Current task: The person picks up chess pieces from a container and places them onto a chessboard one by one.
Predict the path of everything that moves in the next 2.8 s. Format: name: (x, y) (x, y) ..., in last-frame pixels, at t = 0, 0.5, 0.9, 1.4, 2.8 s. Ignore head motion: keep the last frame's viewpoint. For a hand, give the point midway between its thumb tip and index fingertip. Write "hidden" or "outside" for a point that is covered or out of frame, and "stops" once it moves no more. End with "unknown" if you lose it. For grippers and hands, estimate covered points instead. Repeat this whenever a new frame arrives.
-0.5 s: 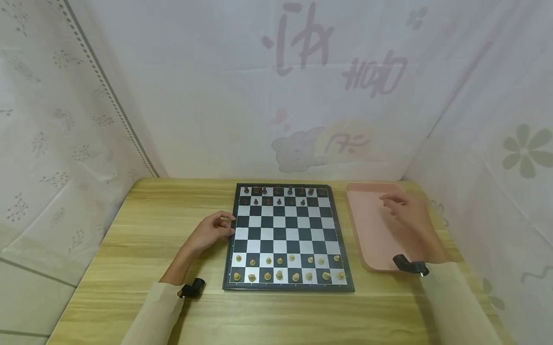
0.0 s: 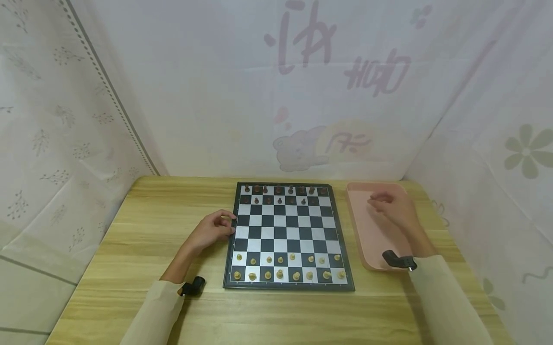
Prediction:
dark brown chess pawn: (372, 198) (363, 195) (354, 193) (345, 191) (325, 199)
right hand: (382, 198) (372, 195) (365, 192) (355, 192) (336, 199)

